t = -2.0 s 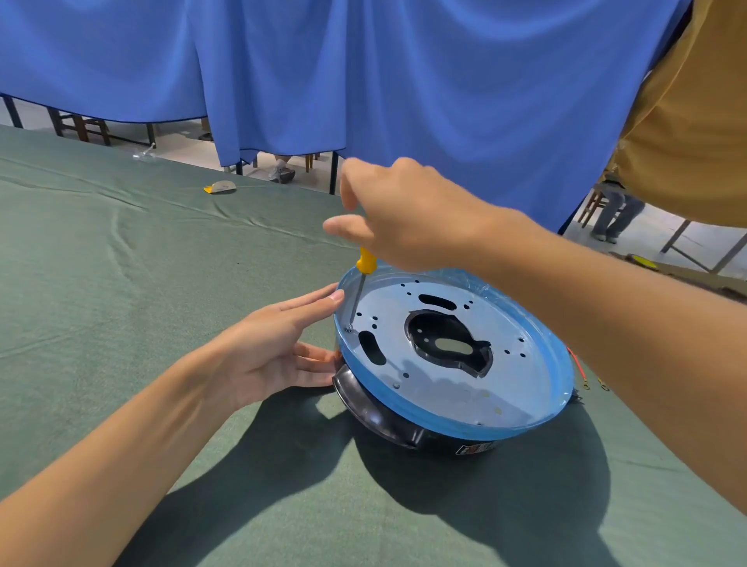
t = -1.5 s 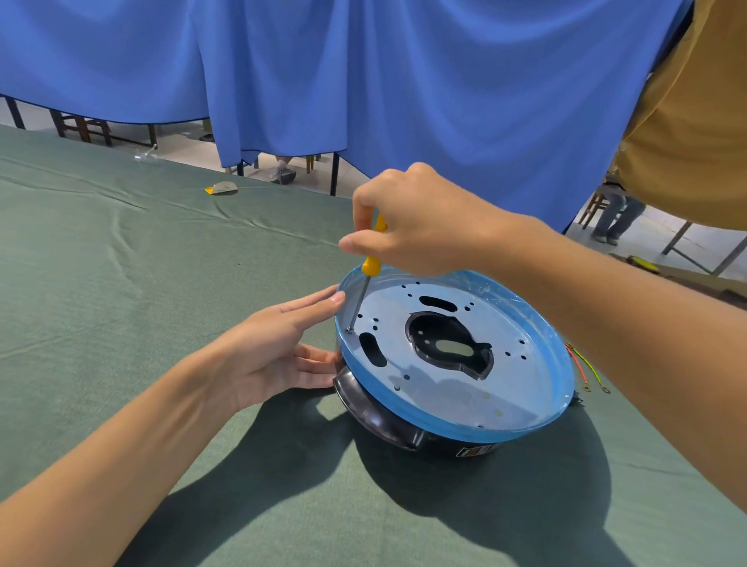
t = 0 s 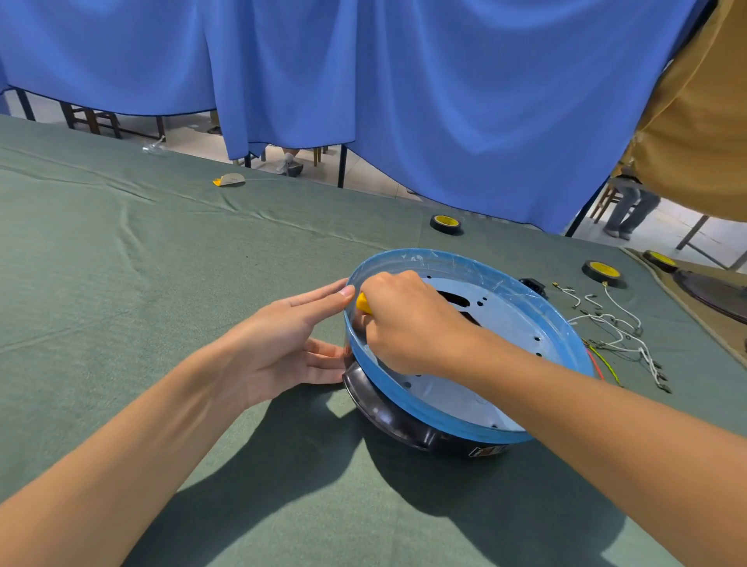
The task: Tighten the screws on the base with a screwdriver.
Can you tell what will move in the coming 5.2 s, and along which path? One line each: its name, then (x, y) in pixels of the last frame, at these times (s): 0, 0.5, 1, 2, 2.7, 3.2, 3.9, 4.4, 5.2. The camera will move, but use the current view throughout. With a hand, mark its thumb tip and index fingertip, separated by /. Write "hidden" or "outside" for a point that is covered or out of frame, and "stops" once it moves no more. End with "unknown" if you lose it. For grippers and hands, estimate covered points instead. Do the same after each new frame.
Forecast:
yellow-handled screwdriver: (364, 304) (373, 307) (414, 242) (387, 273) (355, 267) (360, 275) (369, 278) (371, 281) (364, 281)
round blue and black base: (467, 353) (460, 356) (458, 356) (454, 362) (459, 358) stops
left hand: (363, 300)/(369, 284) (354, 302)/(357, 311) (352, 296)/(358, 283) (344, 303)/(381, 280) (363, 291)/(358, 269) (372, 301)/(370, 305) (378, 300)/(377, 299) (379, 295)/(388, 299) (366, 298)/(375, 303)
right hand: (372, 319)/(375, 322) (354, 326)/(354, 329) (388, 201)/(388, 209) (378, 231)/(389, 225) (319, 227)/(345, 218) (323, 228)/(352, 222) (378, 234)/(386, 230) (350, 273)/(390, 258) (342, 263)/(376, 269)

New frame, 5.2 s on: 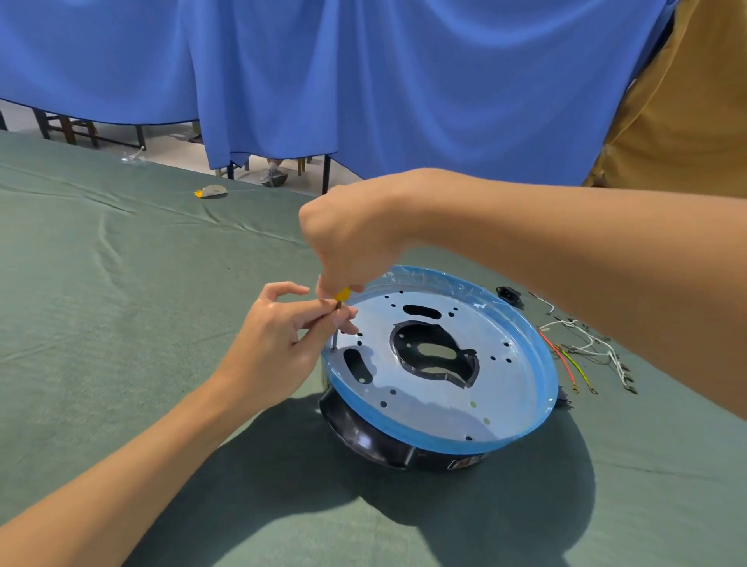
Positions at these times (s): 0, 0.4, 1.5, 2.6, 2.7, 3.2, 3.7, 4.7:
yellow-handled screwdriver: (343, 293) (336, 264) (334, 285) (345, 289) (348, 289) (346, 287) (368, 297) (346, 289)
left hand: (346, 309)/(355, 314) (346, 308)/(360, 305) (342, 306)/(361, 321) (353, 302)/(363, 298) (352, 304)/(364, 310) (347, 304)/(357, 316) (360, 317)/(371, 326) (349, 312)/(353, 318)
right hand: (322, 276)/(354, 281) (321, 296)/(337, 287) (341, 279)/(338, 278) (320, 275)/(340, 269) (327, 276)/(344, 275) (327, 278)/(353, 276) (345, 284)/(365, 280) (317, 264)/(365, 278)

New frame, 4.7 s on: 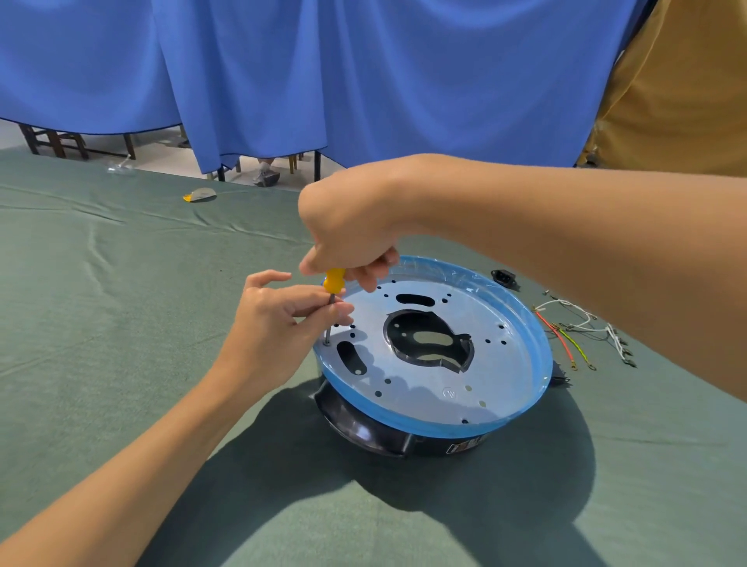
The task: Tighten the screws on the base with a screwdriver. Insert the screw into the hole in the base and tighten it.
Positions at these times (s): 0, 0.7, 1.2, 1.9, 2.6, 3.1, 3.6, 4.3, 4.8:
yellow-handled screwdriver: (335, 282) (331, 282) (438, 241) (657, 339) (689, 366) hidden hidden hidden (642, 349)
round blue and black base: (432, 353) (432, 353) (432, 353) (424, 345) (368, 318) (342, 291) (327, 278) (338, 273) (345, 272)
left hand: (340, 305)/(345, 311) (339, 300)/(354, 315) (328, 284)/(339, 290) (468, 434)/(463, 361) (394, 392)/(416, 319) (359, 350)/(387, 294) (353, 335)/(373, 277) (382, 326)/(383, 289) (394, 312)/(393, 273)
right hand: (303, 259)/(351, 270) (312, 275)/(340, 267) (403, 213)/(458, 254) (593, 316)/(594, 329) (581, 333)/(594, 344) (516, 312)/(515, 319) (430, 285)/(419, 283) (439, 284)/(437, 292) (440, 294)/(433, 277)

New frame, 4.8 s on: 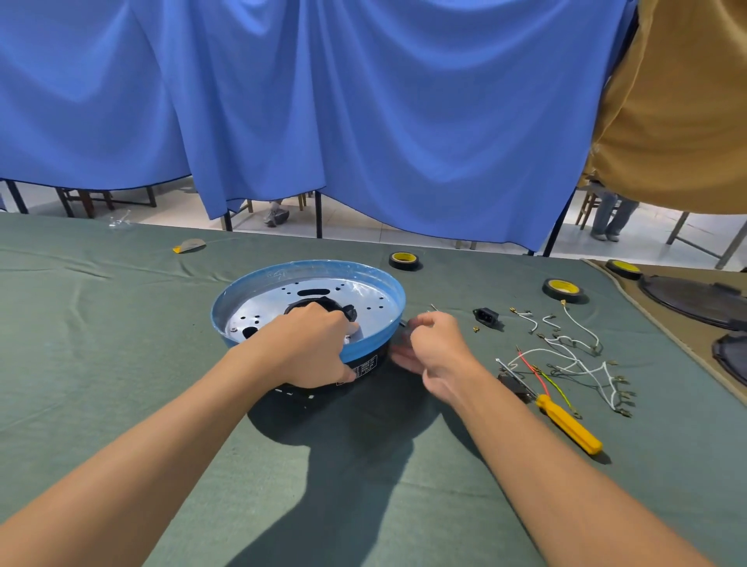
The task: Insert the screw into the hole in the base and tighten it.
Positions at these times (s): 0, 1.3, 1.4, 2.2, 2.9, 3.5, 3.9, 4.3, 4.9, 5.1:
round blue and black base: (309, 323) (310, 276) (309, 275) (342, 372) (349, 378) (346, 371) (346, 372) (317, 341) (264, 316) (277, 333)
small metal nut: (404, 324) hidden hidden (312, 255) (311, 250) (310, 247) hidden hidden hidden hidden
left hand: (359, 363)/(362, 321) (336, 295)/(301, 191) (333, 268)/(289, 159) (315, 276)/(310, 294) (307, 250)/(319, 273) (312, 247)/(322, 273) (321, 259)/(320, 276) (325, 231)/(308, 230) (321, 360)/(313, 269) (312, 393)/(338, 308)
right hand: (413, 340)/(404, 322) (380, 254)/(387, 234) (385, 226)/(392, 210) (320, 252)/(323, 231) (306, 251)/(301, 243) (313, 250)/(315, 239) (322, 253)/(314, 242) (331, 230)/(320, 217) (467, 303)/(451, 302) (470, 313)/(456, 315)

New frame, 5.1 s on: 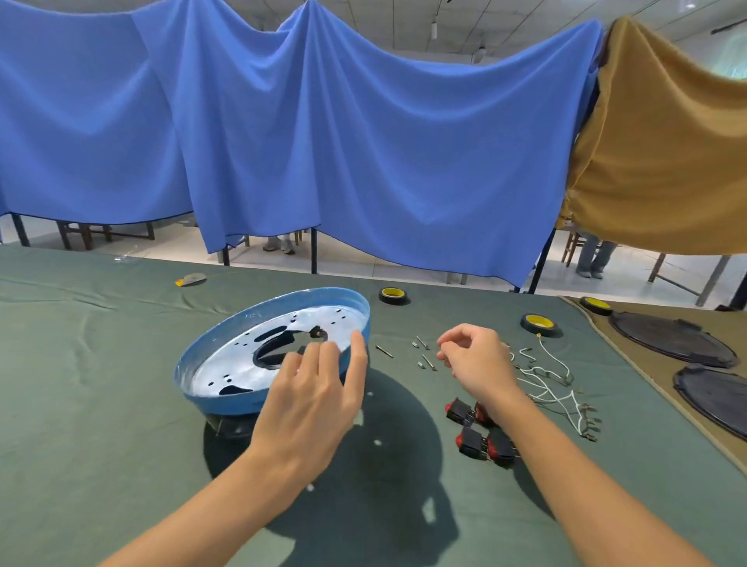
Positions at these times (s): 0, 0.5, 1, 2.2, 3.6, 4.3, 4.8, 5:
round blue and black base: (274, 360) (287, 365) (293, 374) (299, 380) (296, 384) stops
silver screw: (384, 352) hidden hidden (367, 398) (360, 399) (361, 406) (370, 403) (383, 390)
left hand: (304, 416)/(329, 339) (318, 397)/(348, 366) (323, 421)/(362, 375) (372, 433)/(380, 411) (323, 414)/(340, 396) (318, 418)/(314, 377) (322, 449)/(323, 399) (370, 436)/(323, 416)
right hand: (448, 344)/(435, 346) (387, 343)/(380, 342) (414, 322)/(397, 313) (366, 382)/(353, 379) (360, 396)/(349, 397) (359, 392)/(345, 395) (369, 390)/(355, 393) (381, 378)/(366, 381)

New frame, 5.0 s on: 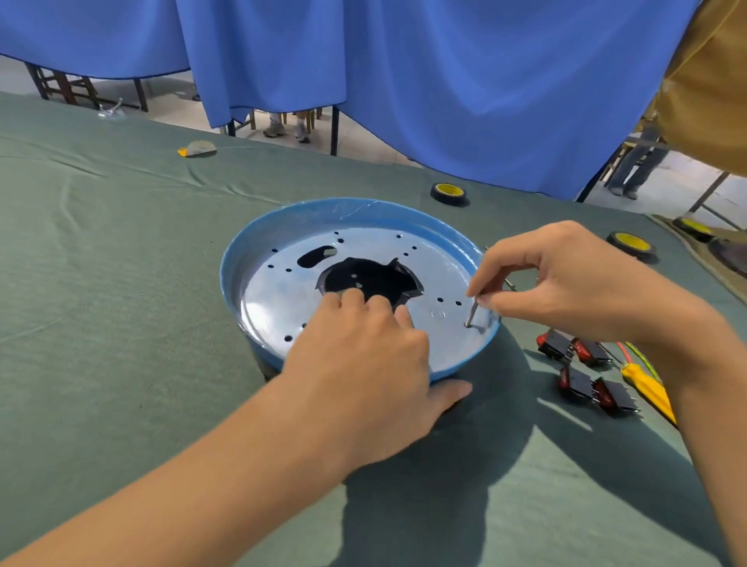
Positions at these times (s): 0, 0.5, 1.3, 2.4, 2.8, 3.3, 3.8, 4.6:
round blue and black base: (362, 295) (360, 308) (360, 302) (340, 313) (341, 311) (349, 306) (376, 302) (377, 297)
silver screw: (472, 312) (476, 293) hidden hidden hidden hidden hidden hidden
left hand: (475, 377)/(397, 339) (508, 351)/(439, 360) (516, 332)/(453, 339) (479, 299)/(403, 274) (465, 294)/(409, 294) (496, 302)/(418, 318) (509, 289)/(434, 307) (522, 305)/(444, 307)
right hand: (481, 298)/(466, 302) (485, 278)/(470, 281) (449, 296)/(456, 300) (458, 294)/(451, 286) (539, 286)/(526, 304) (507, 262)/(476, 287) (509, 269)/(479, 286) (499, 279)/(476, 290)

